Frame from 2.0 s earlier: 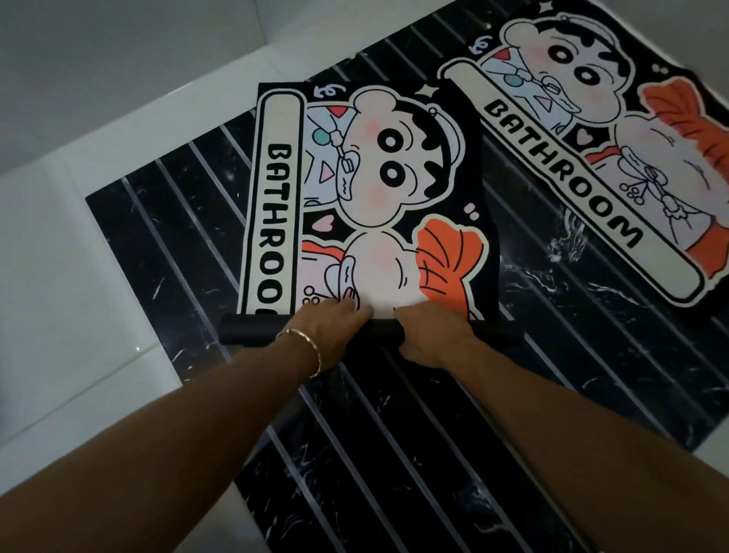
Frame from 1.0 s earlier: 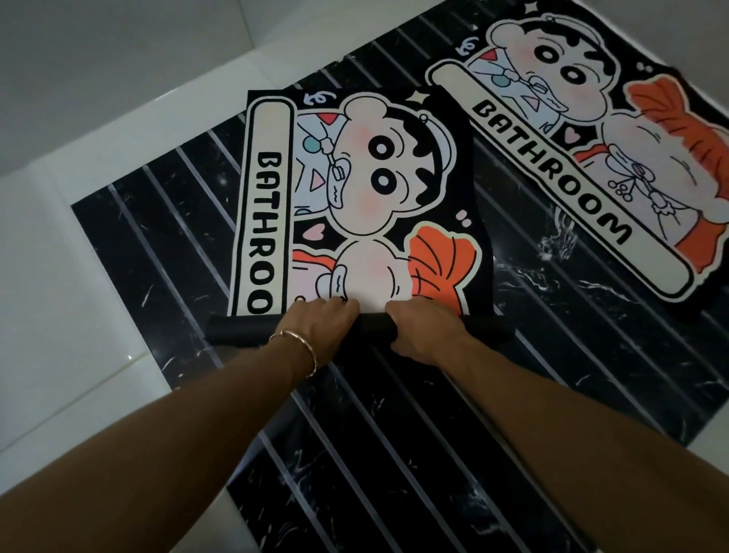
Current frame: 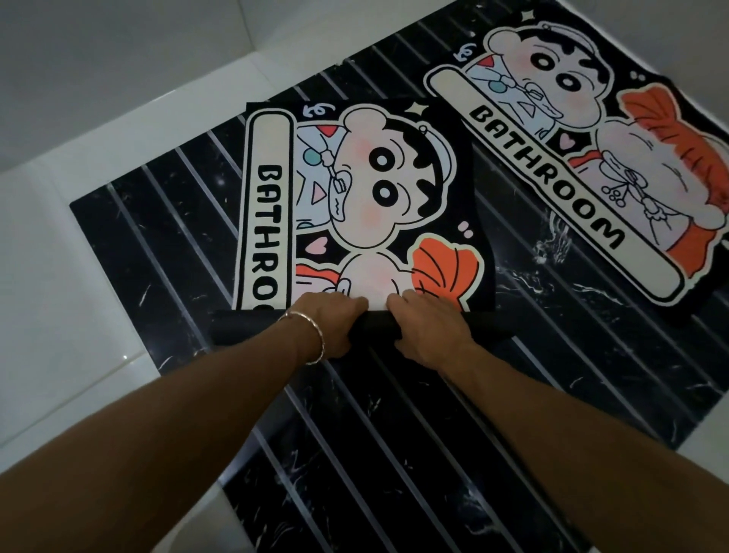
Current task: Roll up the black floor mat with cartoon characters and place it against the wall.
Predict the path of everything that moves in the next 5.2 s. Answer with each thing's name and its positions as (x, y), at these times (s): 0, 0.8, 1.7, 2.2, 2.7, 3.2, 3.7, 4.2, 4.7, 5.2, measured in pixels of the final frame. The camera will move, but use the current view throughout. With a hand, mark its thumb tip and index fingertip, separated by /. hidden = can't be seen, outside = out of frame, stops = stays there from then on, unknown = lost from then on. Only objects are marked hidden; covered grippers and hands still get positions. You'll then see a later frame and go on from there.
black cartoon bathroom mat: (359, 228) (362, 232) (364, 240) (364, 245) (361, 249) (363, 253) (367, 258) (364, 260) (362, 260) (357, 266)
right hand: (395, 332)/(392, 310) (391, 332)/(391, 316) (387, 334)/(383, 311) (384, 338)/(380, 315) (381, 336)/(378, 311) (386, 344)/(381, 316) (386, 355)/(382, 331) (380, 342)/(375, 315) (382, 347)/(380, 319) (377, 343)/(375, 315)

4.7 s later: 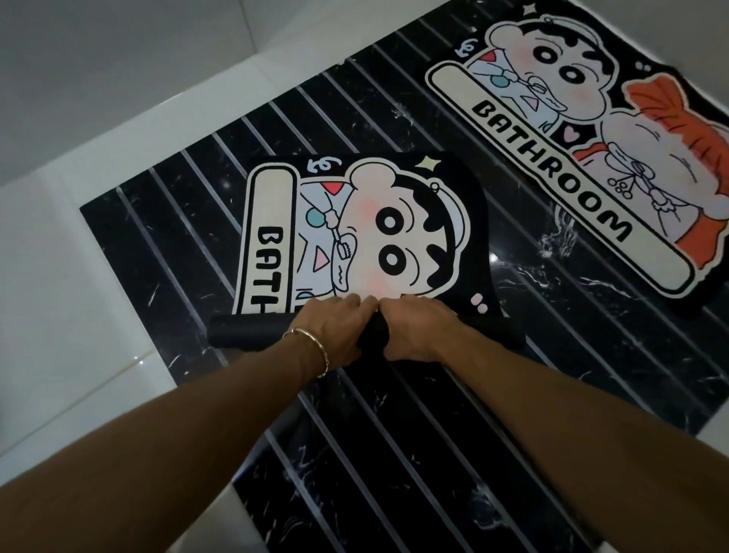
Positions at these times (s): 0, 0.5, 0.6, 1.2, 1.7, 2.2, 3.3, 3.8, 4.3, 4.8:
black cartoon bathroom mat: (366, 257) (361, 262) (359, 262) (364, 272) (365, 272) (361, 270) (368, 282) (362, 278) (357, 282) (354, 288)
left hand: (371, 333)/(371, 299) (365, 332)/(363, 301) (366, 332)/(360, 305) (360, 328)/(370, 289) (362, 322)/(361, 292) (364, 313)/(360, 283) (363, 314)/(359, 282) (364, 304)/(357, 268) (367, 312)/(361, 278) (370, 314)/(369, 276)
right hand: (387, 343)/(385, 315) (383, 339)/(380, 311) (381, 334)/(377, 302) (382, 348)/(377, 316) (380, 339)/(379, 306) (383, 317)/(379, 287) (378, 321)/(379, 288) (381, 309)/(388, 270) (386, 311)/(390, 276) (387, 314)/(383, 283)

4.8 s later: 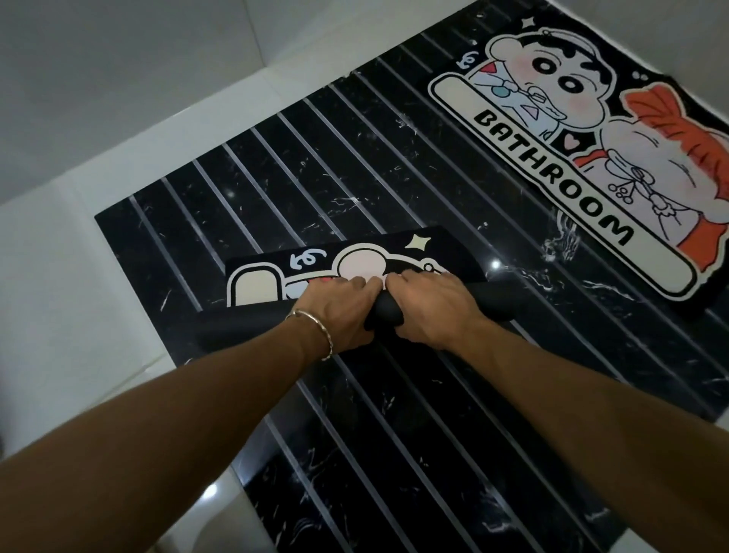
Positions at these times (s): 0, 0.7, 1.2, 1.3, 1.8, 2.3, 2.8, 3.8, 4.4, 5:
black cartoon bathroom mat: (362, 292) (368, 303) (372, 305) (371, 306) (372, 301) (373, 297) (374, 292) (374, 297) (352, 226) (358, 210)
left hand: (378, 317)/(376, 280) (372, 320)/(367, 288) (377, 316)/(376, 277) (373, 315)/(374, 275) (371, 306)/(378, 270) (373, 304)/(376, 271) (376, 305)/(375, 270) (367, 297)/(393, 271) (337, 224)/(345, 151) (369, 179)/(352, 173)
right hand: (394, 317)/(390, 287) (383, 332)/(384, 296) (381, 325)/(381, 283) (384, 330)/(385, 293) (381, 329)/(387, 290) (375, 323)/(383, 277) (381, 311)/(390, 272) (378, 341)/(375, 318) (336, 225)/(342, 226) (358, 190)/(355, 174)

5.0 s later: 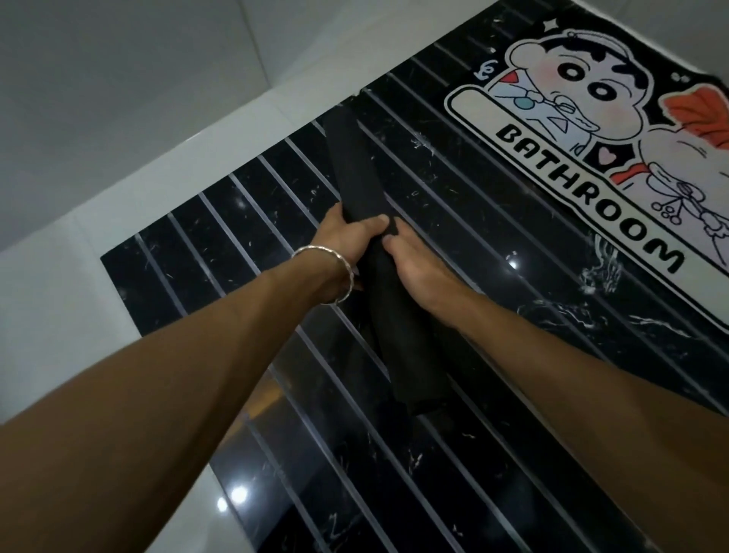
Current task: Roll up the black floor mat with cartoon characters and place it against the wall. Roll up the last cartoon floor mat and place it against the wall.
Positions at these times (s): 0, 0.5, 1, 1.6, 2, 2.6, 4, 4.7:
black cartoon bathroom mat: (376, 251) (230, 238) (89, 318) outside outside outside hidden hidden
left hand: (387, 219)/(368, 209) (229, 199)/(206, 188) (95, 289)/(76, 278) outside outside outside outside unknown
right hand: (377, 233)/(371, 210) (217, 270)/(237, 231) (87, 343)/(103, 302) outside (1, 417)/outside outside/(15, 425) outside unknown

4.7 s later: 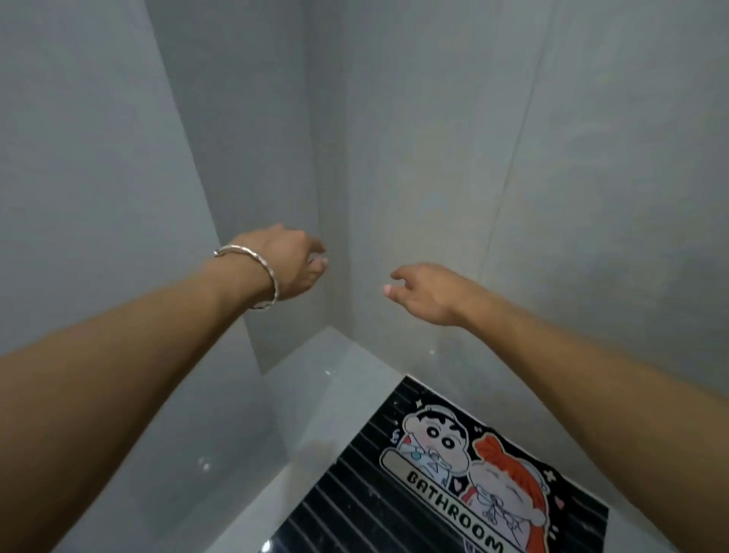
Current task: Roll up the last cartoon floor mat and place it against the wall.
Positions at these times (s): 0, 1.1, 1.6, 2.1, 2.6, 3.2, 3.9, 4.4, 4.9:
black cartoon bathroom mat: (473, 481) (473, 481) (473, 481) (473, 481) (473, 481) (473, 481) (473, 481) (467, 477) (434, 494)

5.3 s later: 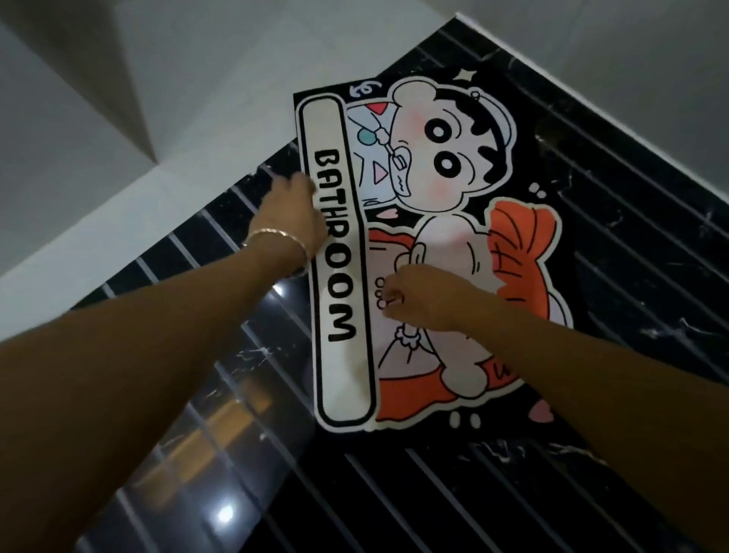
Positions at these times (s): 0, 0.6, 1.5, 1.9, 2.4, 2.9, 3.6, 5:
black cartoon bathroom mat: (431, 245) (433, 245) (454, 246) (457, 255) (454, 257) (444, 248) (438, 244) (437, 240)
left hand: (315, 207)/(310, 186) (430, 432)/(415, 389) (417, 408)/(408, 395) (423, 412)/(424, 397) (422, 395)/(429, 368) (409, 371)/(412, 359) (403, 368)/(409, 349) (416, 356)/(412, 335)
right hand: (382, 306)/(383, 296) (452, 456)/(446, 423) (449, 400)/(454, 387) (477, 426)/(455, 396) (470, 442)/(458, 392) (435, 382)/(431, 374) (438, 375)/(437, 369) (428, 363)/(426, 352)

